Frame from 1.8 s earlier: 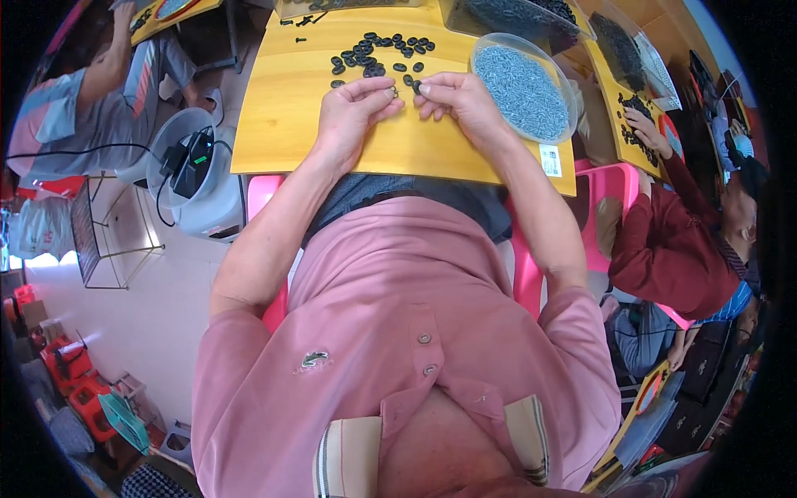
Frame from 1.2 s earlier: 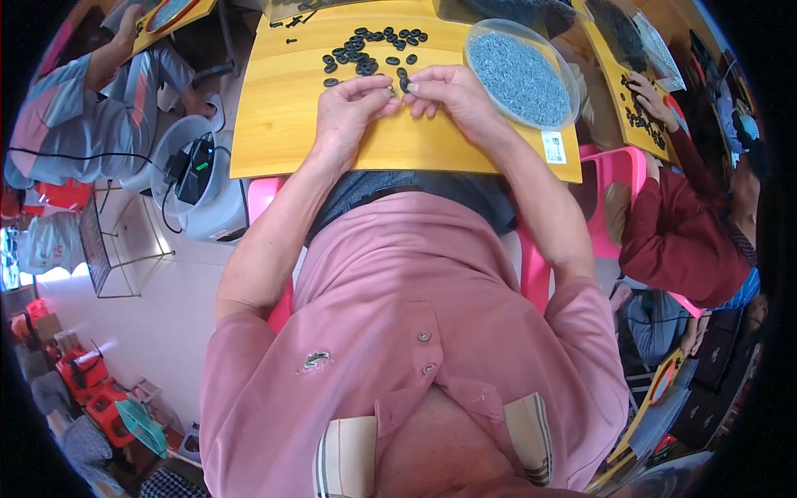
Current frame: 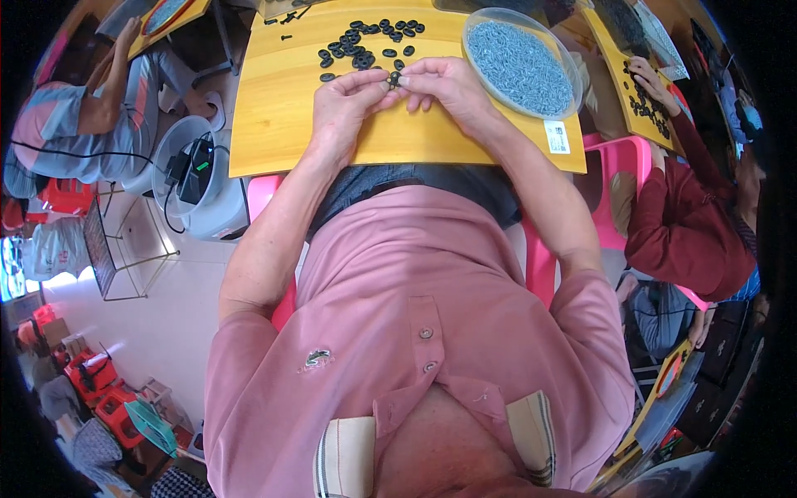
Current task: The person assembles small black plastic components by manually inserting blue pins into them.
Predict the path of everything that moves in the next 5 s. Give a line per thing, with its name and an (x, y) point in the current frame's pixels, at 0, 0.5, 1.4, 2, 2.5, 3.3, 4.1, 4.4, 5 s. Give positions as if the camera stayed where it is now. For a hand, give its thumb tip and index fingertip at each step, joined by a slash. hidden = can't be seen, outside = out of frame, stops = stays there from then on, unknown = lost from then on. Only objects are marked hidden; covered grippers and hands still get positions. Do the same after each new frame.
black oval plastic shell with pin: (391, 82) (389, 82) (397, 84) (402, 93) (404, 103) hidden hidden hidden hidden
black oval plastic cap: (396, 78) (394, 78) (401, 81) (403, 92) (406, 102) hidden hidden hidden hidden
black oval plastic shell: (398, 63) (398, 63) (398, 63) (398, 63) (398, 63) (398, 63) (396, 79) (395, 85) (386, 82)
left hand: (383, 83)/(385, 75) (380, 83)/(381, 74) (392, 89)/(391, 74) (408, 107)/(398, 89) (408, 111)/(397, 101) (414, 104)/(401, 91) (418, 113)/(401, 113) (394, 90)/(392, 77) (385, 85)/(387, 74)
right hand: (406, 79)/(400, 80) (404, 80)/(399, 86) (410, 81)/(408, 93) (407, 90)/(415, 100) (407, 99)/(417, 108) (413, 37)/(419, 42) (404, 68)/(412, 64) (399, 81)/(402, 88) (504, 48)/(504, 44)

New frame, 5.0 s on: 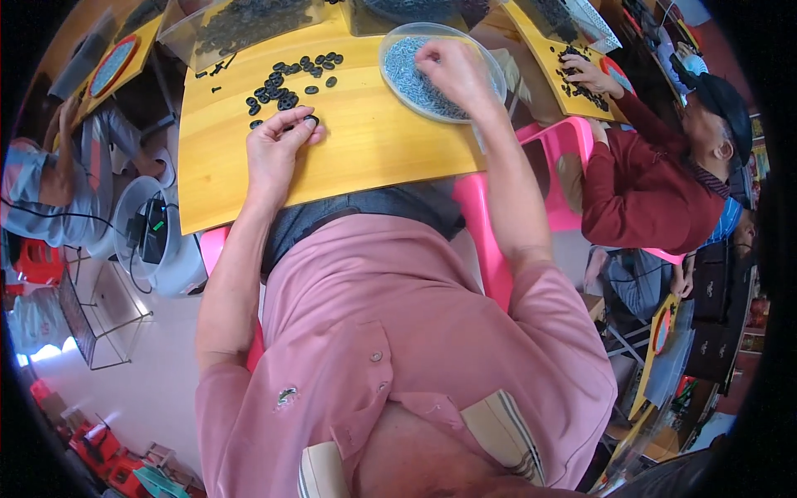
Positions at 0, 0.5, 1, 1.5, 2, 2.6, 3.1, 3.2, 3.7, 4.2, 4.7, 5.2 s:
black oval plastic shell: (311, 120) (313, 120) (315, 120) (315, 120) (310, 129) (305, 140) stops
small blue pin: hidden hidden hidden (425, 67) (362, 89) (364, 92) (366, 90) (365, 90) (364, 89) (337, 107) (338, 128) (339, 103)
left hand: (311, 123)/(311, 111) (313, 125)/(316, 113) (314, 126)/(316, 112) (313, 124)/(314, 110) (318, 128)/(318, 121) (271, 108)/(268, 98) (281, 99)/(284, 86) (292, 96)/(297, 85) (296, 92)/(298, 83) (310, 112)/(313, 97) (321, 116)/(323, 103) (321, 119)/(323, 110)
right hand: (421, 62)/(421, 58) (429, 81)/(430, 78) (433, 75)/(432, 70) (430, 65)/(424, 58) (368, 90)/(361, 83) (372, 91)/(363, 86) (375, 89)/(365, 85) (377, 90)/(367, 84) (371, 90)/(363, 85) (345, 108)/(335, 102) (347, 129)/(337, 128) (345, 107)/(337, 102)

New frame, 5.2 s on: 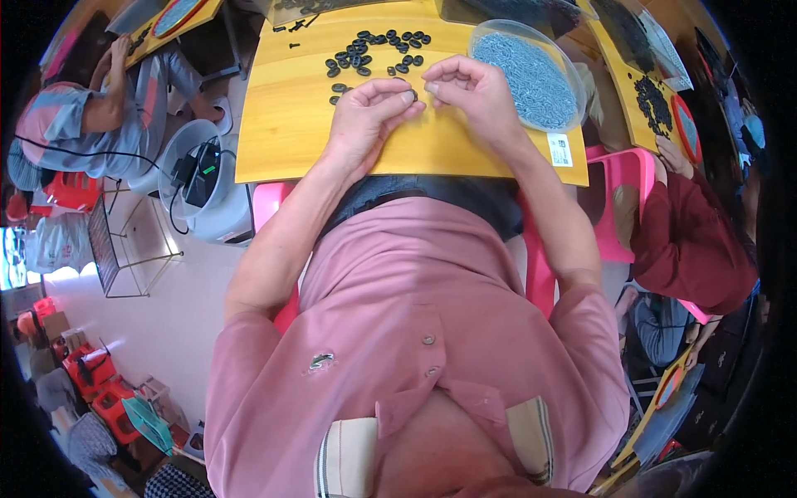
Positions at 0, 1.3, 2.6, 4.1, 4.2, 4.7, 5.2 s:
black oval plastic shell: (412, 96) (415, 96) (375, 72) (402, 94) stops
black oval plastic cap: hidden hidden (407, 100) (419, 88) (420, 87) (416, 92) (411, 94)
left hand: (405, 95)/(407, 86) (408, 98)/(408, 87) (369, 76)/(369, 65) (399, 97)/(401, 86) stops
right hand: (431, 89)/(424, 82) (424, 89)/(418, 83) (413, 99)/(413, 90) (428, 89)/(420, 83) (428, 91)/(420, 84) (424, 95)/(416, 88) (421, 98)/(412, 90)

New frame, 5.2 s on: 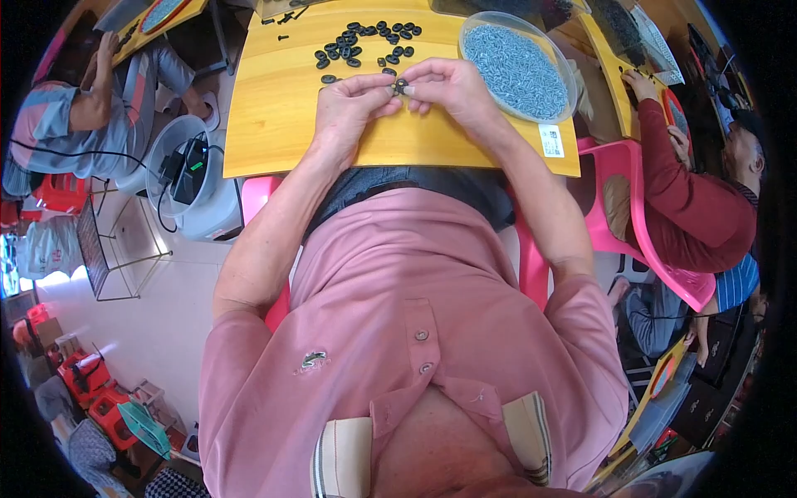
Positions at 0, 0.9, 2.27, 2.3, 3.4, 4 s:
black oval plastic shell: (395, 88) (398, 89) (416, 94) (414, 85) hidden hidden
black oval plastic cap: (401, 85) (400, 85) (416, 93) (414, 84) hidden hidden
left hand: (389, 89)/(391, 80) (389, 89)/(389, 81) (393, 86)/(387, 68) (384, 77)/(377, 62) (356, 57)/(358, 49) (347, 66)/(352, 63)
right hand: (411, 88)/(402, 81) (410, 84)/(401, 81) (421, 82)/(414, 75) (421, 70)/(413, 64) (384, 61)/(386, 56) (413, 65)/(412, 64)

